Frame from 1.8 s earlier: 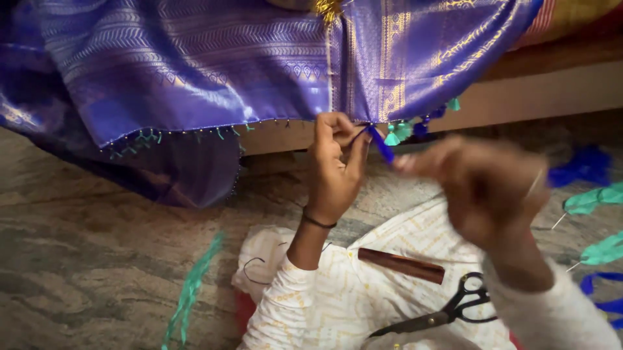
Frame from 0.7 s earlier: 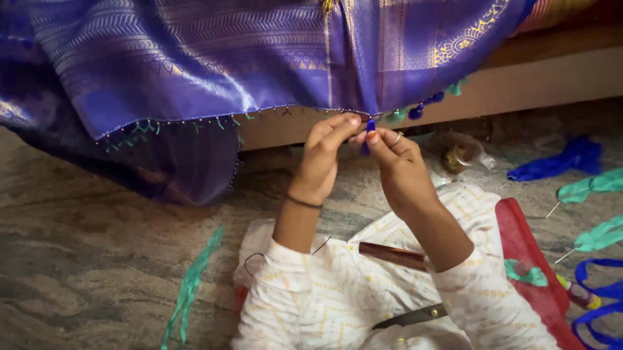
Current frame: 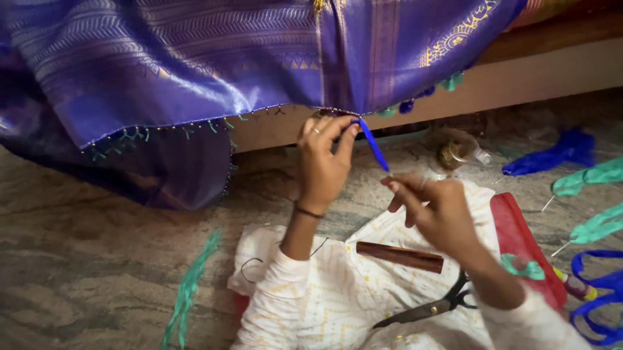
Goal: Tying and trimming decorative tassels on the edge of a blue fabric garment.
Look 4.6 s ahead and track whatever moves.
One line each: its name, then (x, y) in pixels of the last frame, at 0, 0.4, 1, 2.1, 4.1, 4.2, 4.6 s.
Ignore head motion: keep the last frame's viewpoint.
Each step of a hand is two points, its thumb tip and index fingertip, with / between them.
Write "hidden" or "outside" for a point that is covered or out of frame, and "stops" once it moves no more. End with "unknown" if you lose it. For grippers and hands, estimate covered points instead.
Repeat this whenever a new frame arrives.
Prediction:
short blue thread bundle with needle: (373, 144) (356, 140) (355, 135) (357, 139) (358, 135) stops
left hand: (357, 129)/(359, 125) (353, 137)/(364, 134) (348, 126)/(357, 129) (355, 117)/(366, 120) (360, 139)/(363, 138) stops
right hand: (389, 193)/(378, 189) (374, 150)/(373, 141) (355, 142)/(349, 137) (415, 171)/(405, 161) (476, 295)/(476, 275) unknown

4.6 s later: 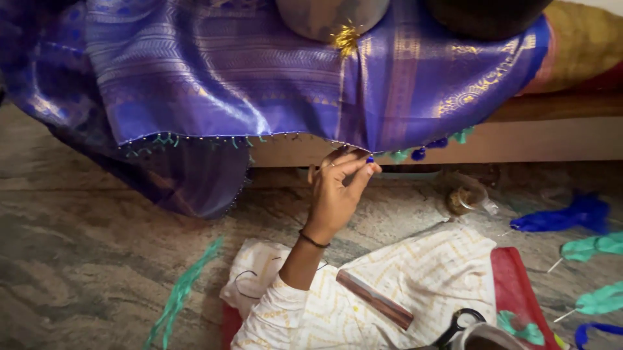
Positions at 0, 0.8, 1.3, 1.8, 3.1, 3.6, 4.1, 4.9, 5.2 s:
short blue thread bundle with needle: (370, 161) (370, 163) (369, 162) (368, 159) (368, 155) (362, 154) (362, 152) (364, 159) (359, 168)
gold thread strand: hidden (383, 107) (373, 106) (406, 123) hidden hidden hidden (379, 142) (377, 150)
left hand: (373, 168)/(376, 168) (371, 169)/(374, 167) (369, 169)/(372, 168) (368, 168)/(372, 168) (370, 162)/(372, 164) (364, 159)/(366, 162) (364, 158)/(367, 161) (367, 165)/(368, 164) (369, 165)/(366, 159)

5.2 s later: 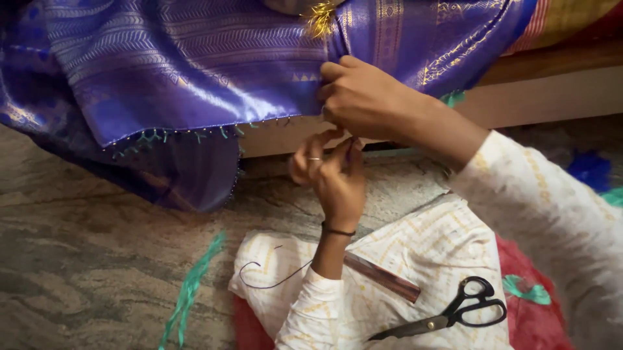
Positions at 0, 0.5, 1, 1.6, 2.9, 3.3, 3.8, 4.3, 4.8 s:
short blue thread bundle with needle: (350, 149) (358, 141) (359, 139) (357, 138) (355, 138) (357, 139) (358, 147) (362, 138) (361, 138)
gold thread strand: (368, 128) (367, 142) (366, 142) (365, 141) (361, 144) (361, 142) (356, 141) (335, 128) (364, 133)
left hand: (361, 145)/(357, 139) (360, 146)/(367, 148) (361, 144)/(358, 138) (359, 145)/(361, 143) (356, 143)/(355, 146) (355, 144)/(352, 146) (348, 147)/(348, 134) (358, 139)/(353, 136) (355, 128)/(356, 127)
right hand: (341, 129)/(345, 119) (378, 152)/(374, 141) (353, 129)/(349, 118) (387, 152)/(372, 139) (371, 148)/(370, 140) (368, 139)/(362, 137) (373, 138)/(369, 139) (371, 141)/(372, 133) (374, 139)/(376, 140)

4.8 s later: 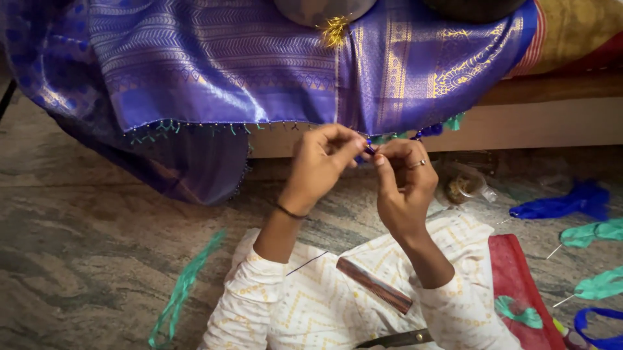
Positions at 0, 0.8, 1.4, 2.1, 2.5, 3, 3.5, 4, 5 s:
short blue thread bundle with needle: (366, 152) (367, 159) (371, 151) (385, 158) (363, 161) (370, 160) (385, 155) (392, 154) (383, 142)
black-handled scissors: (411, 337) (411, 337) (411, 337) (411, 337) (411, 337) (426, 339) (437, 348) (473, 327) (418, 229)
gold thread strand: (369, 147) (372, 139) (367, 143) (386, 138) (366, 142) (374, 147) (382, 151) (382, 152) (369, 146)
left hand: (362, 141)/(362, 141) (365, 142)/(365, 139) (365, 140)/(364, 140) (374, 136)/(382, 152) (354, 132)/(363, 146) (372, 146)/(355, 150) (375, 164)/(375, 162) (372, 160)/(375, 161) (363, 152)/(364, 154)
right hand: (379, 154)/(381, 155) (376, 144)/(386, 133) (374, 153)/(377, 145) (398, 136)/(400, 133) (385, 148)/(386, 146) (440, 330)/(434, 324) (466, 342)/(469, 337) outside/(482, 344) (444, 273)/(451, 285)

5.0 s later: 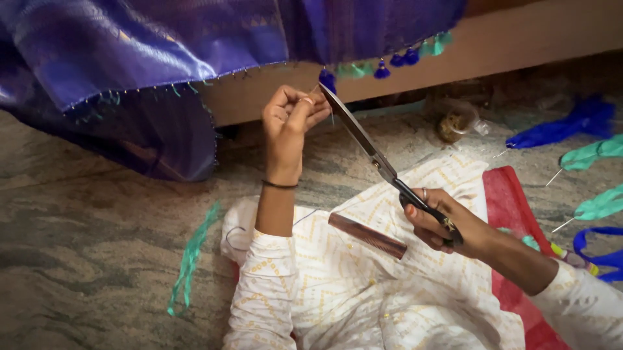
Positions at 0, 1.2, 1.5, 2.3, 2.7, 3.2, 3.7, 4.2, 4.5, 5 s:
short blue thread bundle with needle: (327, 82) (308, 104) (308, 103) (310, 122) (314, 131) (351, 150) (492, 196) stops
black-handled scissors: (389, 173) (405, 119) (405, 113) (419, 133) (431, 289) (415, 286) stops
long blue thread bundle with needle: (562, 125) (562, 125) (562, 125) (562, 125) (562, 125) (562, 125) (562, 125) (555, 109) (556, 116) (445, 124)
left hand: (308, 97)/(310, 98) (310, 111)/(324, 112) (310, 110)/(324, 113) (308, 108)/(319, 110) (312, 121)/(323, 122) (334, 130)/(343, 128) (317, 110)/(304, 114) (327, 133)/(325, 132) (355, 139)/(356, 136) (455, 124)/(457, 99)
right hand: (407, 209)/(419, 220) (421, 167)/(442, 130) (420, 159)/(458, 134) (451, 182)/(459, 169) (456, 293)/(444, 279) (369, 170)/(371, 184) (490, 207)/(497, 214) (476, 147)/(482, 146) (530, 124)/(537, 118) (460, 104)/(460, 94)

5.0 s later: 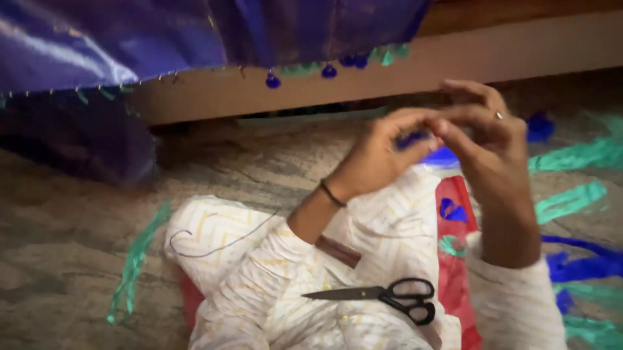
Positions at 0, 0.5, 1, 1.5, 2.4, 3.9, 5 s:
brown comb: (338, 251) (345, 237) (512, 208) (448, 210) (458, 188) (484, 183) hidden
long blue thread bundle with needle: (428, 148) (428, 168) (473, 169) (429, 213) (424, 218) (416, 217) (415, 222)
left hand: (438, 146)/(442, 121) (467, 121)/(475, 110) (446, 188)/(449, 191) (378, 225)/(383, 220) (368, 225)/(370, 217) (362, 227)/(362, 225) (373, 213)/(367, 214)
right hand: (444, 126)/(445, 116) (353, 249)/(356, 232) (505, 217)/(495, 222) (465, 201)/(463, 195) (460, 204)/(464, 198) (481, 201)/(480, 194) (433, 247)/(431, 244)

